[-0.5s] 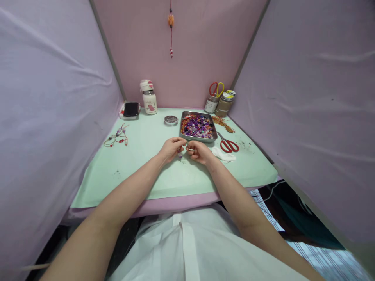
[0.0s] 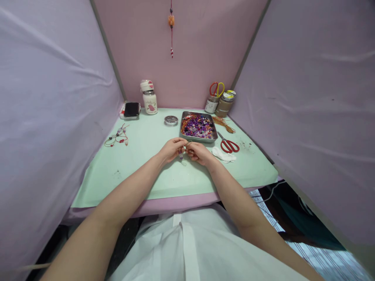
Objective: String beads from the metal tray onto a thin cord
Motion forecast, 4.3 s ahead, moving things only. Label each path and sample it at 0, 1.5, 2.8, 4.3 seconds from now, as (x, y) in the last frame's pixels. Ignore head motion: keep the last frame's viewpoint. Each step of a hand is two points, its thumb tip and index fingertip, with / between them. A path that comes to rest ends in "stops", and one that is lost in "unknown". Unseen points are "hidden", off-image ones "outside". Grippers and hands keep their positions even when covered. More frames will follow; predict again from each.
right hand: (186, 148)/(188, 148) (186, 144)/(188, 139) (187, 142)/(191, 142) (189, 142)/(191, 143)

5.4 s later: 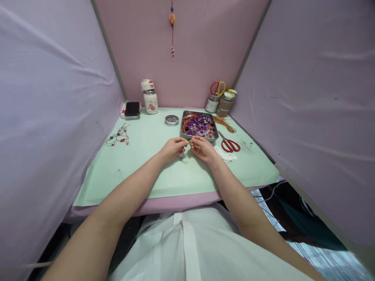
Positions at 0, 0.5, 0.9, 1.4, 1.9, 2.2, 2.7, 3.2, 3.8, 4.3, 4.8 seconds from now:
left hand: (190, 142)/(188, 144) (191, 147)/(189, 148) (190, 144)/(188, 145) (191, 147)/(188, 149) (192, 151)/(190, 152) (192, 151)/(189, 151) (190, 145)/(187, 146) (187, 142)/(185, 143) (189, 142)/(185, 141) (190, 144)/(185, 139) (185, 149)/(185, 139)
right hand: (191, 139)/(194, 138) (190, 141)/(191, 138) (192, 138)/(191, 137) (191, 141)/(192, 137) (188, 144)/(188, 140) (186, 145)/(187, 140) (188, 138)/(189, 144) (187, 140)/(192, 144) (189, 140)/(193, 144) (189, 139)/(193, 144) (185, 143)/(187, 145)

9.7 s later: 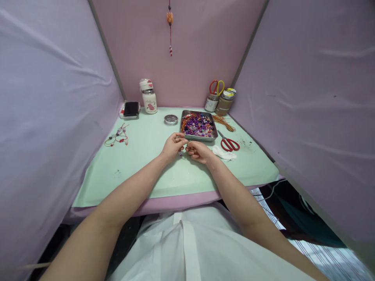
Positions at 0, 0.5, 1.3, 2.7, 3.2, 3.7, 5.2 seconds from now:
left hand: (189, 140)/(184, 137) (188, 139)/(183, 138) (185, 139)/(180, 135) (187, 140)/(182, 135) (187, 141)/(183, 135) (187, 141)/(182, 136) (189, 148)/(186, 144)
right hand: (188, 147)/(189, 146) (187, 139)/(189, 142) (186, 142)/(187, 144) (188, 140)/(188, 139) (187, 140)/(188, 142) (189, 139)/(188, 140) (187, 143)/(188, 140)

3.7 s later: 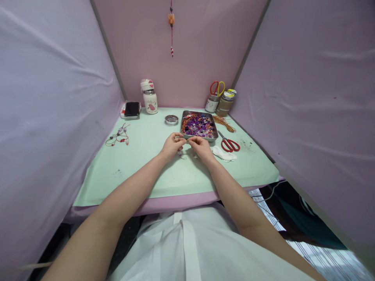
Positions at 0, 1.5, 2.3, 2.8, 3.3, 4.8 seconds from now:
left hand: (187, 141)/(182, 136) (189, 148)/(187, 144) (190, 144)/(184, 143) (190, 143)/(183, 143) (189, 142)/(183, 141) (185, 149)/(188, 140)

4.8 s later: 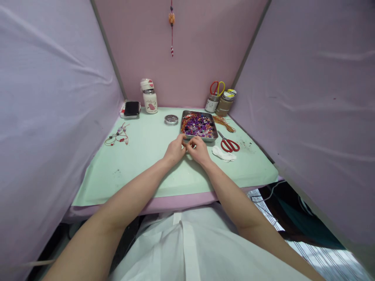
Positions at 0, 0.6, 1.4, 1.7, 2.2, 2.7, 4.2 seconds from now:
thin cord with purple beads: (184, 147) (180, 152) stops
left hand: (185, 149)/(188, 139) (185, 144)/(181, 137) (186, 144)/(183, 138) (185, 143)/(183, 138) (186, 142)/(182, 137) (187, 142)/(183, 137) (188, 140)/(186, 138)

